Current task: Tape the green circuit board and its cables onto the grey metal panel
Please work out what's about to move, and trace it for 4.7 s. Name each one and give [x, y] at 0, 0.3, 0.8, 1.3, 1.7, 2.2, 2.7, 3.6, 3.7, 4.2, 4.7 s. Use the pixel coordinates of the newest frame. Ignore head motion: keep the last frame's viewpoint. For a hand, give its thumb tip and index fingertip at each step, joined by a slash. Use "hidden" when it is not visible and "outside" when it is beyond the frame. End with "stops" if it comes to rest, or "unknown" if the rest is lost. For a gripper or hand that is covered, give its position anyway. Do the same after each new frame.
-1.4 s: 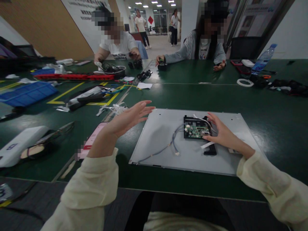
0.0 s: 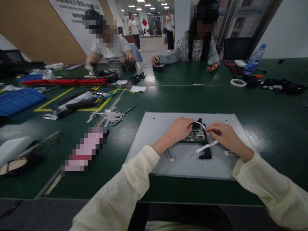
left hand: [191, 125]/[197, 123] [190, 125]/[196, 122] [192, 125]/[197, 122] [195, 129]/[201, 125] [196, 129]/[201, 124] [195, 128]/[199, 120] [194, 122]/[198, 114] [202, 146]/[196, 149] [202, 147]/[196, 149] [195, 147]/[192, 149] [192, 148]/[191, 151]
right hand: [211, 132]/[206, 133] [211, 133]/[208, 134] [211, 132]/[207, 133] [209, 131]/[206, 132] [210, 131]/[207, 132] [211, 142]/[209, 139] [216, 142]/[213, 141] [214, 144]/[213, 141] [213, 145]/[212, 143] [217, 145]/[216, 143] [219, 144]/[219, 144]

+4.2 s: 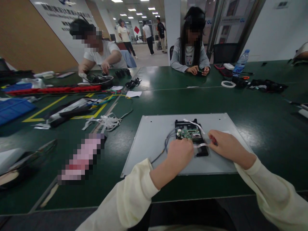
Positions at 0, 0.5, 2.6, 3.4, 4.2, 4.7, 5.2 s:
white tape roll: [228, 84] [228, 84] [220, 90] [192, 130] [194, 129] [199, 124] [201, 123]
white tape strip: [201, 145] [201, 146] [198, 139] [198, 144] stops
left hand: [192, 146]/[189, 148] [189, 147]/[189, 150] [196, 146]/[191, 151] [190, 131]/[193, 133] [195, 139]/[191, 140] [192, 135]/[197, 139] [184, 134]/[191, 139]
right hand: [213, 143]/[212, 141] [214, 142]/[214, 142] [220, 98]/[221, 98] [202, 135]/[198, 134] [202, 140]/[197, 139] [216, 134]/[213, 142] [223, 137]/[218, 148]

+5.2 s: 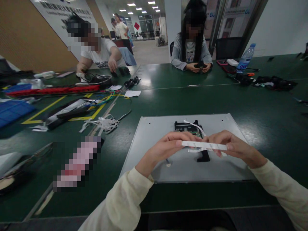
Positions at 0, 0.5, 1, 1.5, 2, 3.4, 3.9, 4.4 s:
white tape roll: [204, 145] [209, 146] [208, 147] [206, 132] [206, 133] [211, 127] [214, 131] [212, 127]
white tape strip: hidden hidden hidden hidden hidden [194, 131] [192, 129] [188, 127]
left hand: [184, 143]/[191, 148] [200, 154]/[207, 155] [199, 151]/[198, 153] [192, 134]/[190, 125] [190, 140]/[191, 136] [185, 133]/[185, 139] [180, 131]/[182, 133] [175, 126]/[177, 131]
right hand: [229, 147]/[222, 158] [221, 147]/[213, 151] [220, 148]/[213, 155] [210, 145]/[205, 143] [205, 149]/[201, 144] [209, 136]/[206, 133] [208, 134]/[204, 128] [210, 134]/[207, 120]

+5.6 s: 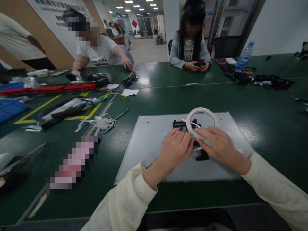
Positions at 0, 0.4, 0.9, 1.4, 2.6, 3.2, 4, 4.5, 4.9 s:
white tape roll: [202, 123] [200, 125] [214, 117] [219, 114] [212, 124] [216, 113] [204, 121] [206, 131] [208, 135]
white tape strip: hidden hidden [194, 131] [196, 129] [189, 125] [188, 123] hidden hidden [189, 154]
left hand: [193, 140]/[190, 141] [192, 143]/[190, 147] [187, 136]/[183, 140] [185, 134]/[182, 138] [176, 126]/[177, 133] [174, 126]/[175, 128] [192, 140]/[192, 137] [193, 143]/[192, 145] [197, 149]/[198, 157]
right hand: [199, 140]/[194, 132] [198, 141]/[192, 135] [209, 128]/[209, 121] [213, 124]/[214, 120] [207, 129]/[209, 126] [211, 128]/[213, 125] [200, 139]/[199, 139] [200, 144]/[202, 148] [201, 151]/[210, 159]

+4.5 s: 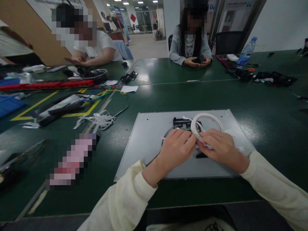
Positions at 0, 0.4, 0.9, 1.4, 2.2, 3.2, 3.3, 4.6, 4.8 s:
white tape roll: [207, 129] [209, 132] [209, 130] [232, 100] [238, 97] stops
white tape strip: hidden [189, 152] [196, 148] [175, 129] [174, 127] [172, 155] [173, 147] [167, 131] [166, 132]
left hand: [194, 141]/[192, 143] [197, 147]/[198, 155] [197, 139]/[198, 146] [179, 119]/[182, 118] [176, 120]/[173, 112] [141, 105]/[138, 100] [152, 105]/[162, 110] [171, 132]/[174, 128] [172, 134]/[176, 131]
right hand: [200, 142]/[202, 146] [201, 149]/[210, 157] [207, 145]/[221, 156] [225, 109]/[229, 104] [207, 108]/[202, 102] [173, 165]/[170, 168] [176, 161]/[173, 163] [186, 146]/[176, 137] [176, 151]/[166, 150]

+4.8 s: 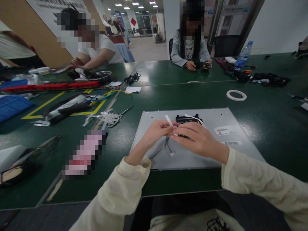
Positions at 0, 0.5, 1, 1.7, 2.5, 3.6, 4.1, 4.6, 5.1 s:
white tape strip: [171, 125] [171, 125] [172, 126] [174, 125] [172, 128] [172, 135] [171, 132] stops
left hand: [176, 127]/[179, 125] [175, 120]/[178, 125] [171, 118]/[177, 122] [167, 116]/[177, 112] [165, 115]/[167, 106] [169, 119]/[170, 121] [170, 123]/[171, 124] [170, 129]/[171, 126] [169, 132]/[168, 129]
right hand: [181, 141]/[172, 140] [183, 142]/[173, 143] [184, 129]/[176, 122] [178, 135]/[171, 141] [176, 137]/[168, 138] [172, 146]/[175, 159] [173, 145]/[176, 161] [176, 151]/[170, 148] [172, 157]/[166, 146]

